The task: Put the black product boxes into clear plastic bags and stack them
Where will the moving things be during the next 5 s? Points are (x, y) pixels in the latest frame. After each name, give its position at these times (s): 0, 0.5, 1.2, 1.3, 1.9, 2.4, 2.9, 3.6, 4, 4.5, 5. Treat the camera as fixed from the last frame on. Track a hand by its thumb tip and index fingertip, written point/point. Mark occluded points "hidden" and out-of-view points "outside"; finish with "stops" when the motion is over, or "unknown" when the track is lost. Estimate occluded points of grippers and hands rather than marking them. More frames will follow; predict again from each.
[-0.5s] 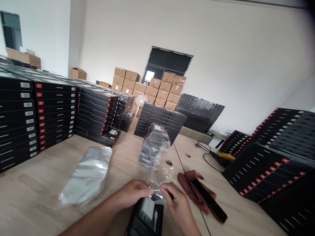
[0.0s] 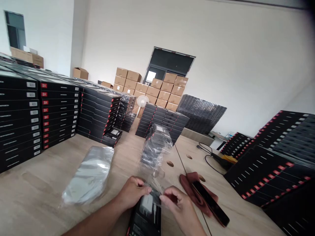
black product box: (147, 214) (148, 215) (146, 214) (146, 214) (144, 212) (146, 219) (144, 212) (145, 206) (145, 210) (147, 218) (146, 210)
clear plastic bag: (154, 178) (153, 179) (151, 178) (153, 180) (163, 179) (156, 179) (156, 179) (156, 179) (156, 181) (159, 186) (156, 182)
left hand: (152, 189)/(147, 195) (152, 196)/(149, 195) (149, 187)/(147, 191) (149, 187)/(147, 191) (144, 197)/(145, 183) (150, 209)/(146, 189) (147, 192)/(148, 183) (146, 186)/(148, 179) (146, 190)/(151, 188) (149, 197)/(153, 200) (148, 187)/(149, 182)
right hand: (160, 198)/(162, 201) (160, 191)/(163, 200) (169, 197)/(165, 190) (173, 195)/(169, 190) (174, 186)/(174, 187) (162, 188)/(161, 190) (166, 194)/(162, 191) (171, 199)/(168, 202) (170, 194)/(168, 197) (173, 200)/(172, 202) (172, 202)/(172, 207)

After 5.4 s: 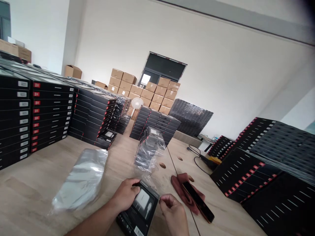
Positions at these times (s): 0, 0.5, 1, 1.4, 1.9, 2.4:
black product box: (139, 210) (140, 207) (139, 207) (149, 202) (151, 198) (151, 198)
clear plastic bag: (149, 180) (149, 176) (149, 175) (157, 177) (156, 184) (152, 194)
left hand: (139, 187)/(142, 181) (139, 186)/(142, 184) (138, 186)/(141, 186) (146, 185)/(147, 181) (135, 209)/(137, 193) unknown
right hand: (161, 199)/(160, 202) (162, 195)/(162, 196) (160, 195)/(160, 196) (166, 190)/(161, 187) (154, 205)/(153, 190) (153, 207)/(152, 190)

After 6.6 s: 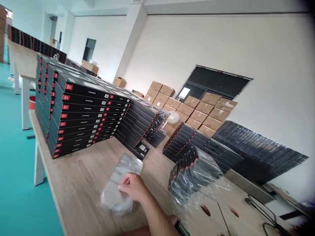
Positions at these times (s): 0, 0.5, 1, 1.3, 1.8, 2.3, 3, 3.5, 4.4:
clear plastic bag: (121, 184) (175, 193) outside outside outside (194, 229) (206, 235) (192, 228) (191, 224)
right hand: (124, 183)/(123, 183) (173, 195)/(172, 204) outside outside outside outside outside outside outside

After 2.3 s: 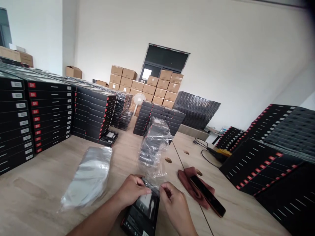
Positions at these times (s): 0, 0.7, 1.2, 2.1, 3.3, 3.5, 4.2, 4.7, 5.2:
black product box: (143, 210) (145, 208) (146, 214) (145, 208) (141, 211) (141, 206) (143, 199) (151, 193) (151, 194)
clear plastic bag: (155, 176) (164, 175) (154, 176) (153, 174) (153, 181) (153, 176) (154, 166) (160, 167) (155, 174)
left hand: (152, 191)/(146, 194) (145, 191)/(147, 176) (148, 203)/(148, 187) (147, 190)/(150, 181) (146, 194)/(150, 185) (145, 187)/(148, 178) (144, 176)/(144, 169) (149, 176)/(148, 169) (145, 187)/(144, 180)
right hand: (160, 187)/(160, 192) (178, 181)/(179, 181) (159, 185)/(161, 192) (162, 187)/(161, 187) (165, 190)/(165, 195) (165, 187)/(167, 195) (164, 185)/(165, 190) (171, 181)/(170, 188) (162, 196)/(161, 187)

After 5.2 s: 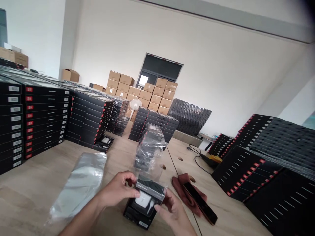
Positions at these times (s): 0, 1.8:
clear plastic bag: (149, 180) (147, 197)
left hand: (139, 194)/(138, 186) (129, 218)/(133, 205)

